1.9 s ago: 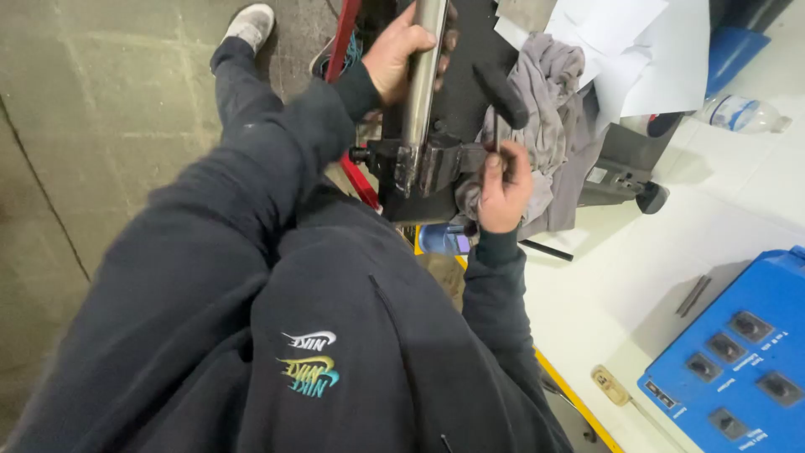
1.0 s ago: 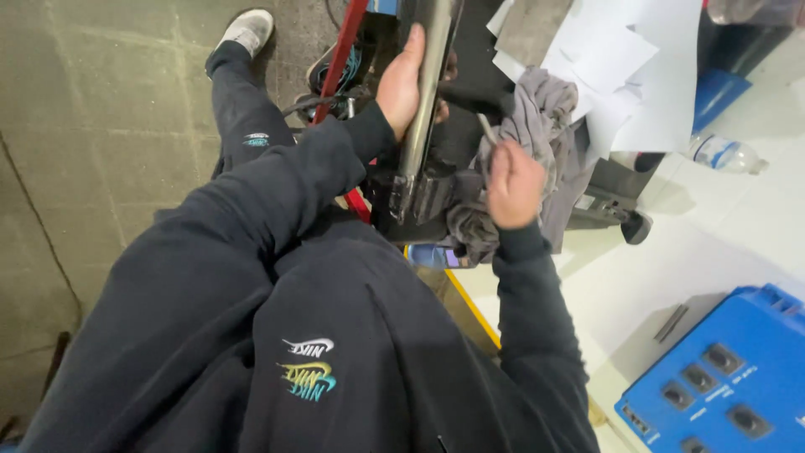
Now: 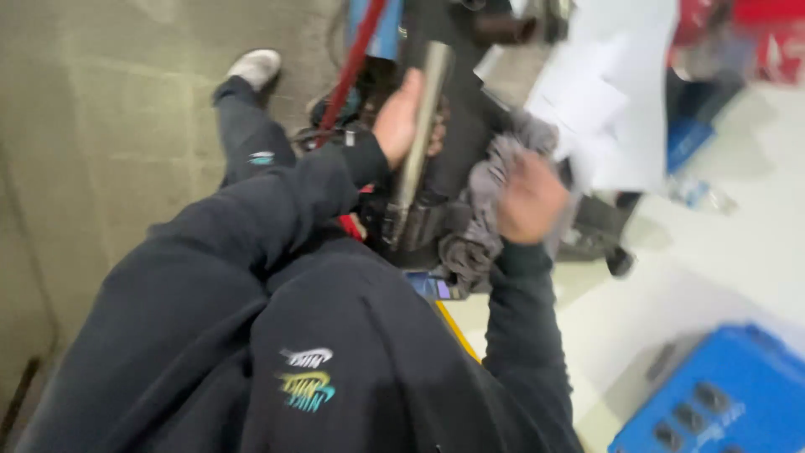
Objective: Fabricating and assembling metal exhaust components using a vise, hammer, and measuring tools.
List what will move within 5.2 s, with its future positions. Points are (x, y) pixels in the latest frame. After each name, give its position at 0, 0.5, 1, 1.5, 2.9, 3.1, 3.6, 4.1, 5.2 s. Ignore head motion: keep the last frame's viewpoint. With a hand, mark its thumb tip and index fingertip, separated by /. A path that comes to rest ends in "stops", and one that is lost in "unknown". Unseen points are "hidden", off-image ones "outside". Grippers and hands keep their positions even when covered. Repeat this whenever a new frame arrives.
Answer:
black-headed hammer with metal handle: (518, 148) (570, 124) (602, 131) (521, 108) (458, 188) (471, 198) (454, 199) (461, 207) (459, 211)
rolled steel tube with open seam: (423, 123) (428, 120) (438, 113) (426, 118) (425, 116) (424, 111) (419, 112) (424, 112) (410, 112)
left hand: (411, 67)/(442, 104) (420, 69)/(444, 106) (430, 61)/(455, 104) (417, 68)/(446, 107) (414, 63)/(445, 99) (413, 61)/(445, 99) (407, 58)/(439, 95) (413, 57)/(443, 93) (402, 57)/(425, 82)
right hand: (520, 166)/(520, 156) (482, 124)/(483, 129) (577, 159)/(553, 159) (523, 149)/(520, 140) (472, 207)/(474, 201) (471, 224)/(476, 216) (463, 217)/(469, 211) (473, 225)/(479, 218) (472, 232)/(478, 226)

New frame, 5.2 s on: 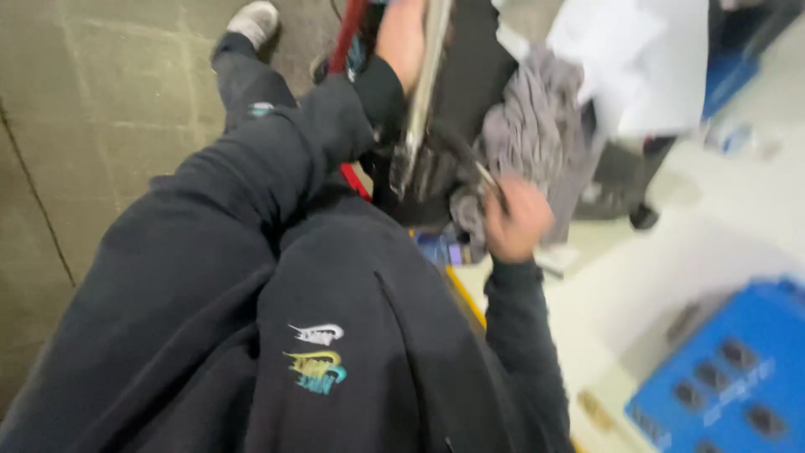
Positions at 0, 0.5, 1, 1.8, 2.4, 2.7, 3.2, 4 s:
black-headed hammer with metal handle: (479, 166) (523, 194) (496, 169) (555, 169) (489, 106) (572, 87) (556, 61) (479, 211)
rolled steel tube with open seam: (430, 57) (463, 39) (460, 38) hidden hidden (471, 20) (463, 20) (431, 5)
left hand: outside/(448, 23) outside/(465, 10) outside unknown
right hand: (491, 189)/(498, 183) (512, 186)/(514, 170) (493, 177)/(501, 173) (525, 172)/(527, 155) (512, 133)/(515, 126) (539, 121)/(540, 101) (542, 114)/(541, 109) (457, 236)/(450, 230)

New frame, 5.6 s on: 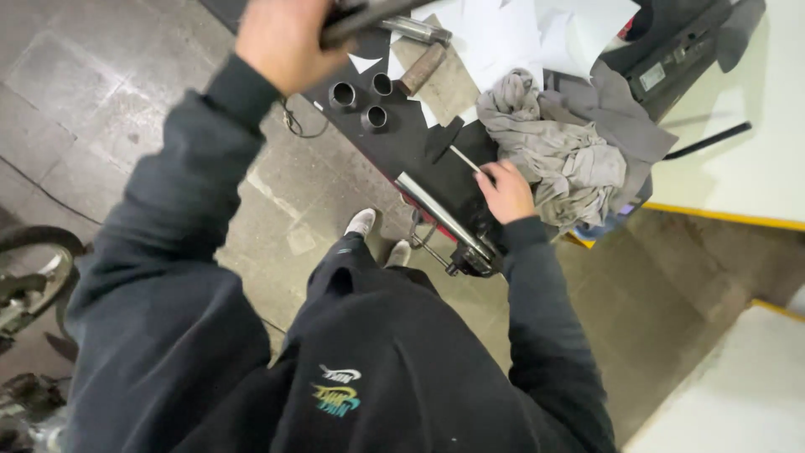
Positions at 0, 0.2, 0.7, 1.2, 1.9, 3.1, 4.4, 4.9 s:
black-headed hammer with metal handle: (459, 154) (467, 198) stops
rolled steel tube with open seam: hidden (412, 124) (480, 224) (499, 227) (510, 258) (478, 289) (460, 199) (452, 188)
right hand: (482, 174)/(487, 167) (490, 167)/(498, 132) (521, 261)/(492, 193) (558, 220)/(509, 168) (573, 169)/(515, 200) (522, 231)/(478, 251) (488, 137)/(458, 156) (485, 190)/(465, 174)

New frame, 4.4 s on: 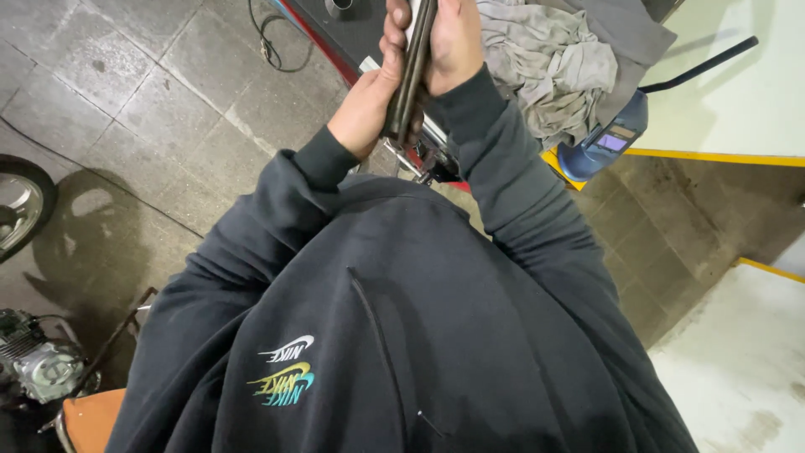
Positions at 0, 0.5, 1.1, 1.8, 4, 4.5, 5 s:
black-headed hammer with metal handle: (405, 70) (405, 70) (405, 70) (405, 70) hidden (483, 153) (422, 104)
rolled steel tube with open seam: (413, 57) (400, 33) (387, 98) (354, 88) (391, 102) (394, 97) (402, 102)
left hand: (387, 53)/(418, 105) (375, 77)/(395, 62) (366, 107)/(384, 53) (337, 138)/(344, 109) (394, 119)/(394, 112) (380, 100)/(387, 80) (389, 101)/(394, 84)
right hand: outside/(409, 0) (427, 8)/outside (373, 123)/(373, 85) (363, 97)/(371, 57) unknown

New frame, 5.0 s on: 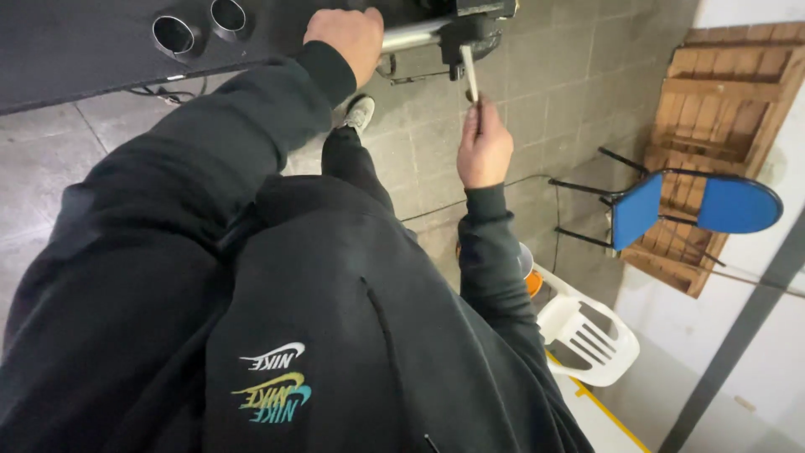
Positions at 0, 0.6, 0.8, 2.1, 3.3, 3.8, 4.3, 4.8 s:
black-headed hammer with metal handle: (468, 60) (480, 75) (457, 71) (440, 78) (449, 78) (438, 86) (394, 73) (473, 79)
rolled steel tube with open seam: (384, 40) (381, 51) (377, 46) (382, 45) (368, 44) (375, 66) (373, 40) (386, 54)
left hand: (373, 54)/(361, 34) (372, 57)/(360, 35) (374, 53)/(362, 30) (376, 63)/(362, 32) (361, 76)/(343, 42) (362, 84)/(345, 56) (365, 87)/(345, 53) (368, 77)/(346, 53)
right hand: (490, 123)/(495, 102) (471, 127)/(478, 105) (461, 127)/(469, 104) (458, 125)/(465, 106) (472, 134)/(484, 113) (453, 121)/(461, 100) (439, 125)/(446, 99) (467, 116)/(473, 92)

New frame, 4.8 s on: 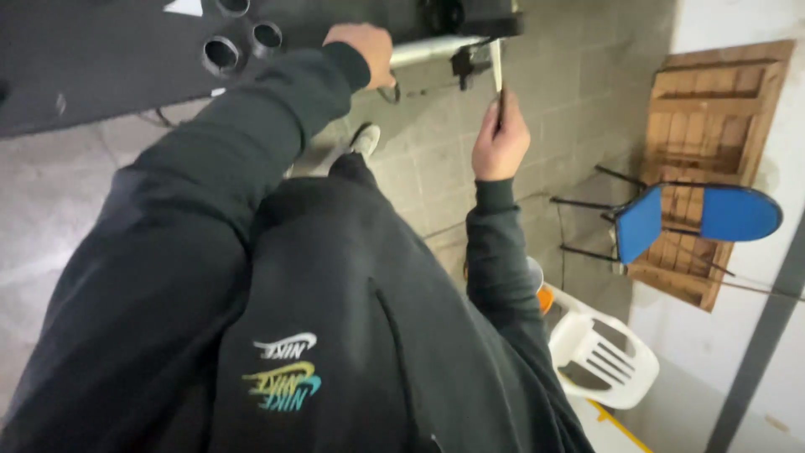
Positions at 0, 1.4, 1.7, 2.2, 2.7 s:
black-headed hammer with metal handle: (496, 50) (423, 58) (423, 62) (452, 41) (513, 32)
rolled steel tube with open seam: (402, 53) (369, 44) (367, 53) (370, 35) (366, 41)
left hand: (386, 75)/(365, 53) (352, 62)/(346, 45) (351, 68)/(341, 44) (344, 72)/(334, 45) (335, 75)/(321, 57)
right hand: (483, 100)/(489, 77) (430, 111)/(432, 86) (445, 106)/(448, 82) (477, 97)/(484, 71) (499, 88)/(508, 63)

